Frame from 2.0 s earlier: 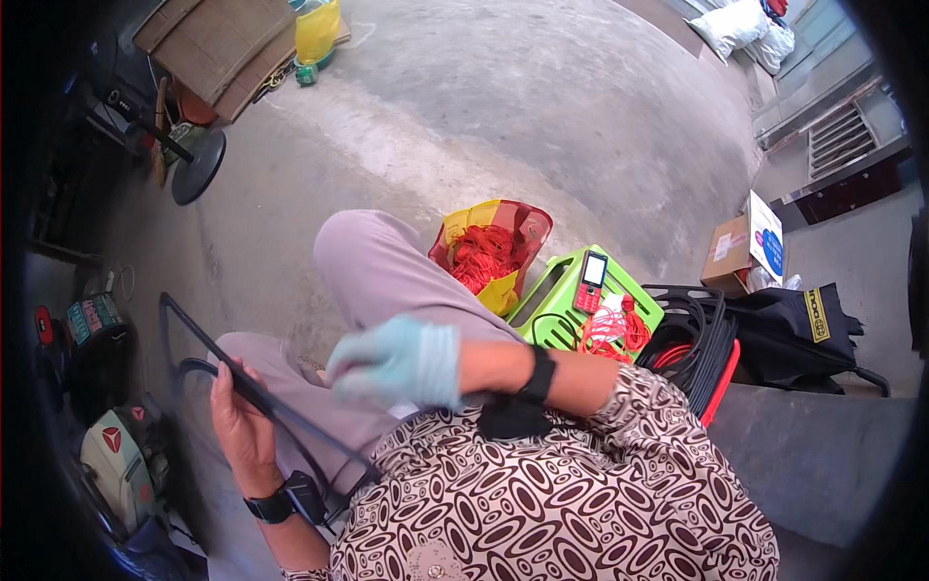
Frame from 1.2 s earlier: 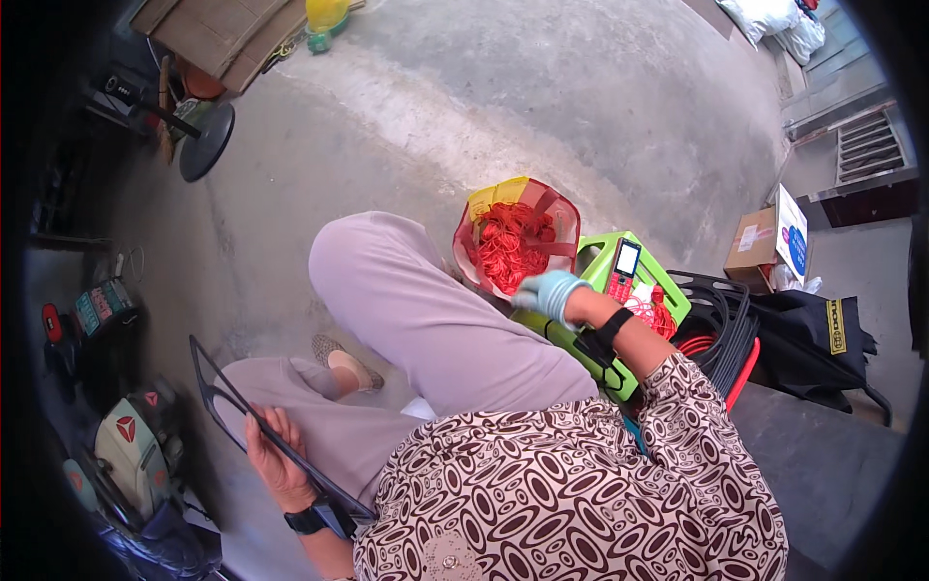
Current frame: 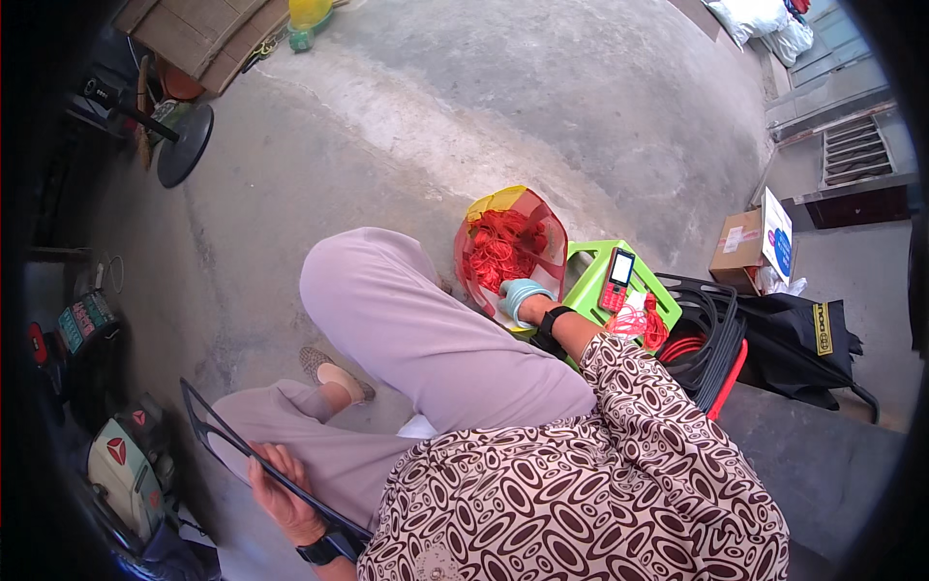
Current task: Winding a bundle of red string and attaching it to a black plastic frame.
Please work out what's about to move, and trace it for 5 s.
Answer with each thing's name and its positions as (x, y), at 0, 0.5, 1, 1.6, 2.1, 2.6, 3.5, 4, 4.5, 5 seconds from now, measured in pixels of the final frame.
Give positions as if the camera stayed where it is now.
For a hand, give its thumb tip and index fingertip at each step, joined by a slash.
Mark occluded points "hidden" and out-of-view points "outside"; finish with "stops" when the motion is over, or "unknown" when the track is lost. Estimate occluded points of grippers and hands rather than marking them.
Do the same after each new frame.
bundle of red string: hidden hidden hidden hidden hidden hidden (497, 231) (515, 275) (533, 244) (542, 238)
red and yellow bag of string: (511, 253) (511, 252) (516, 252) (519, 257) (515, 254) (518, 248) (513, 258) (502, 276) stops
left hand: (254, 459)/(260, 444) (255, 461)/(261, 443) (258, 458)/(267, 450) (266, 455)/(272, 456) (262, 452)/(271, 451) (272, 456)/(279, 448) (276, 434)/(279, 433) (280, 434)/(282, 430) (277, 428)/(277, 421) (275, 426)/(275, 419)
right hand: (502, 303)/(505, 295) (508, 296)/(504, 290) (499, 293)/(509, 278) (516, 248)/(526, 230) (525, 243)/(525, 241) (493, 267)/(491, 262) (484, 243)/(483, 234) (499, 280)/(500, 283) (528, 258)/(531, 248) (519, 249)/(533, 242)

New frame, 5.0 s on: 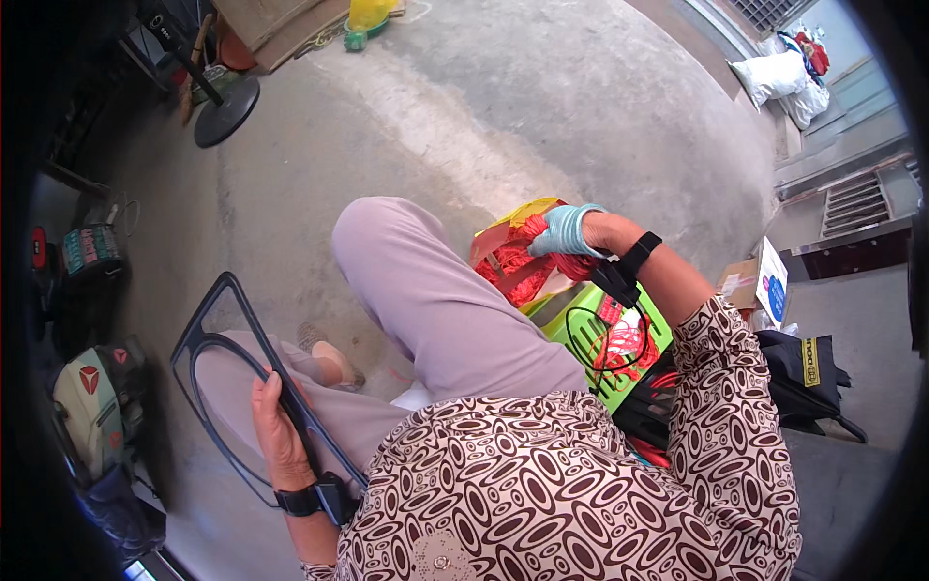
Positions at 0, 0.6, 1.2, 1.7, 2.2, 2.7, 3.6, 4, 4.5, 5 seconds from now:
bundle of red string: (557, 247) (607, 215) (518, 180) (576, 175) (365, 303) (326, 338) (383, 307) (488, 222) (508, 251) (471, 294)
left hand: (273, 372)/(275, 366) (275, 369)/(276, 357) (277, 371)/(277, 365) (268, 369)/(270, 362) (321, 357)/(292, 312) (309, 354)/(328, 349) (378, 372)/(358, 337) (367, 360)/(364, 342) (312, 348)/(327, 355) (246, 382)/(267, 400)
right hand: (536, 253)/(549, 251) (581, 217)/(569, 226) (515, 198)/(504, 175) (561, 147)/(534, 142) (338, 261)/(313, 265) (384, 313)/(365, 251) (368, 251)/(358, 270) (521, 161)/(492, 175) (539, 182)/(489, 198) (477, 248)/(428, 266)

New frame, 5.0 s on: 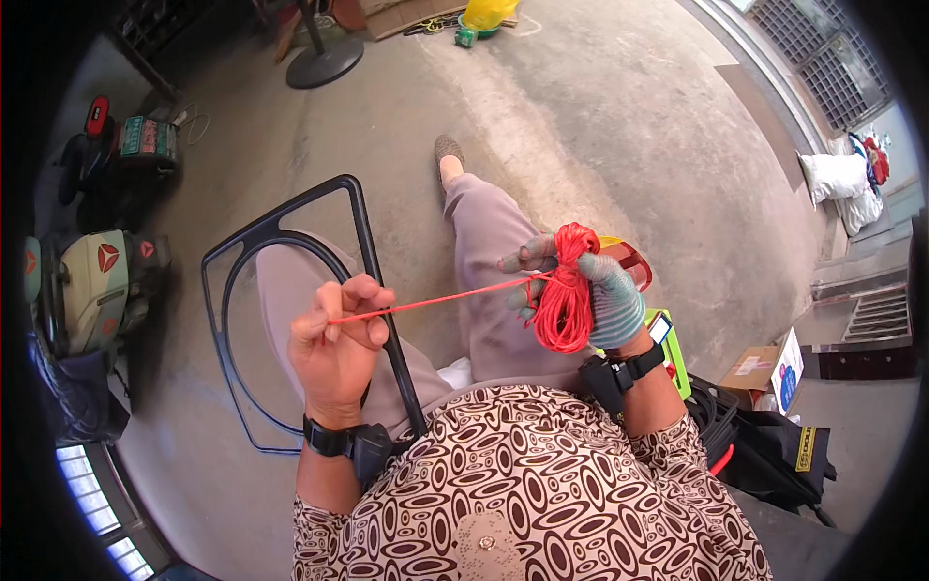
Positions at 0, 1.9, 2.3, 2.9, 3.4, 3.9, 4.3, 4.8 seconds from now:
black plastic frame: (300, 320) (300, 320) (300, 320) (300, 320) (300, 320) (300, 320) (314, 316) (326, 323)
bundle of red string: (568, 290) (543, 305) (519, 329) (554, 292) (670, 255) (477, 321) (475, 276) (440, 325)
left hand: (319, 306)/(334, 332) (449, 321)/(441, 269) (467, 345)/(476, 311) (382, 316)/(396, 357) (371, 315)/(361, 353) (440, 330)/(426, 333) (360, 280)/(368, 261) (388, 300)/(392, 286)
right hand: (590, 251)/(531, 256) (577, 277)/(509, 262) (535, 322)/(474, 304) (576, 229)/(539, 258) (688, 231)/(677, 234) (441, 343)/(434, 314) (449, 244)/(449, 246) (402, 295)/(397, 290)

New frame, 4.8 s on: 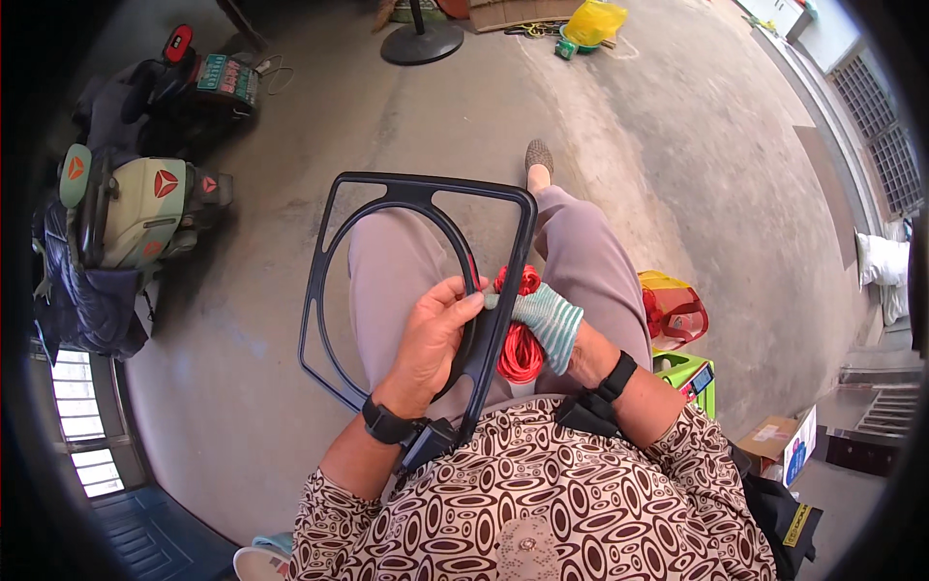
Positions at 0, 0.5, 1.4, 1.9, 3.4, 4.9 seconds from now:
black plastic frame: (406, 305) (413, 301) (431, 312) (415, 302) (362, 375) (389, 357)
bundle of red string: (520, 331) (527, 337) (494, 319) (523, 306) (607, 328) (524, 350)
left hand: (479, 297)/(484, 284) (487, 293)/(489, 300) (533, 352)/(532, 342) (507, 350)/(499, 358) (434, 370)/(433, 374) (480, 361)/(470, 343)
right hand: (492, 295)/(484, 288) (498, 303)/(492, 303) (504, 242)/(481, 254) (510, 280)/(472, 266) (636, 283)/(606, 297) (493, 340)/(490, 337)

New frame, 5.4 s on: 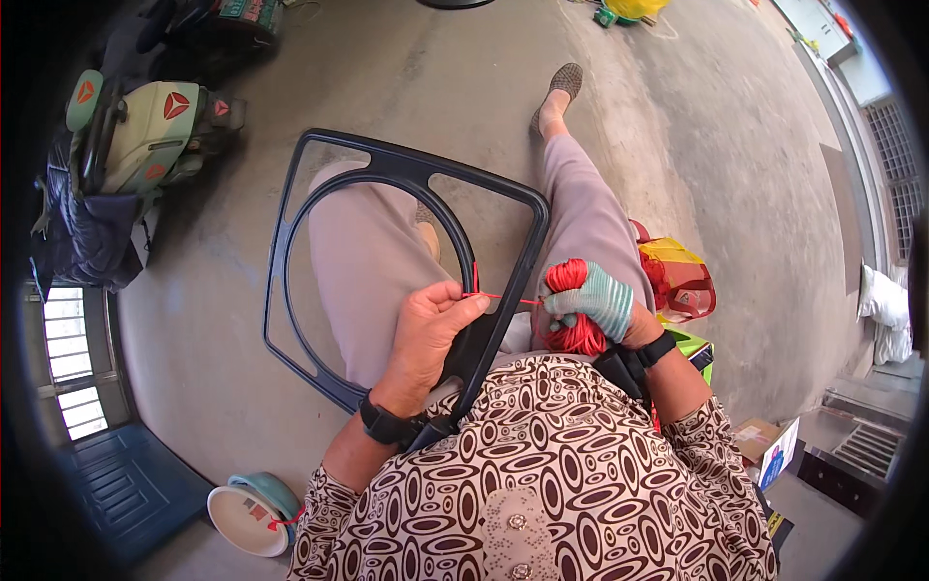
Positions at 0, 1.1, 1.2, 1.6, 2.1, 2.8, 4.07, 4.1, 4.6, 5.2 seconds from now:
black plastic frame: (392, 280) (391, 281) (396, 280) (406, 272) (398, 267) (395, 271) (402, 270) (405, 269) (408, 265) (394, 269)
bundle of red string: (573, 309) (574, 277) (561, 252) (471, 280) (510, 245) (633, 280) (521, 229) (512, 221) (530, 281) (704, 274)
left hand: (481, 301)/(482, 299) (475, 295)/(472, 309) (482, 298)/(482, 311) (501, 305)/(504, 289) (490, 300)/(495, 304) (481, 295)/(469, 291) (488, 299)/(490, 304) (492, 301)/(494, 306) (496, 307)/(506, 300) (477, 296)/(479, 292)
right hand: (552, 307)/(551, 304) (566, 237)/(557, 238) (548, 235)/(554, 218) (487, 194)/(446, 209) (551, 200)/(522, 197) (625, 256)/(612, 237) (521, 216)/(523, 203) (511, 205)/(515, 190) (524, 222)/(462, 231) (738, 226)/(709, 239)

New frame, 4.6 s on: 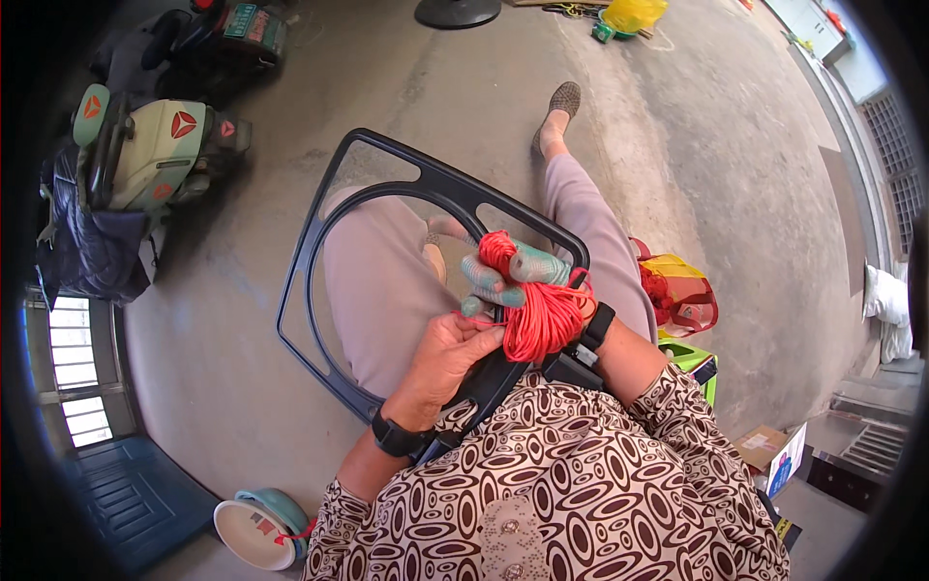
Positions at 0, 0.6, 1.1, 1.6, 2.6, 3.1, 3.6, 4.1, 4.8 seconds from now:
bundle of red string: (531, 305) (700, 290) (572, 300) (545, 322) (542, 316) (558, 297) (502, 308) (527, 260) (659, 334)
left hand: (500, 329)/(510, 323) (482, 319)/(483, 315) (485, 322)/(481, 322) (485, 322)/(479, 320) (487, 324)/(484, 320) (487, 318)/(494, 317) (504, 316)/(510, 306) (496, 325)/(503, 329) (491, 319)/(491, 305)
right hand: (524, 249)/(466, 258) (733, 242)/(705, 256) (549, 289)/(536, 262) (527, 332)/(520, 325) (516, 315)/(518, 306) (543, 258)/(531, 265) (487, 226)/(455, 242) (548, 224)/(520, 226) (634, 346)/(635, 334)

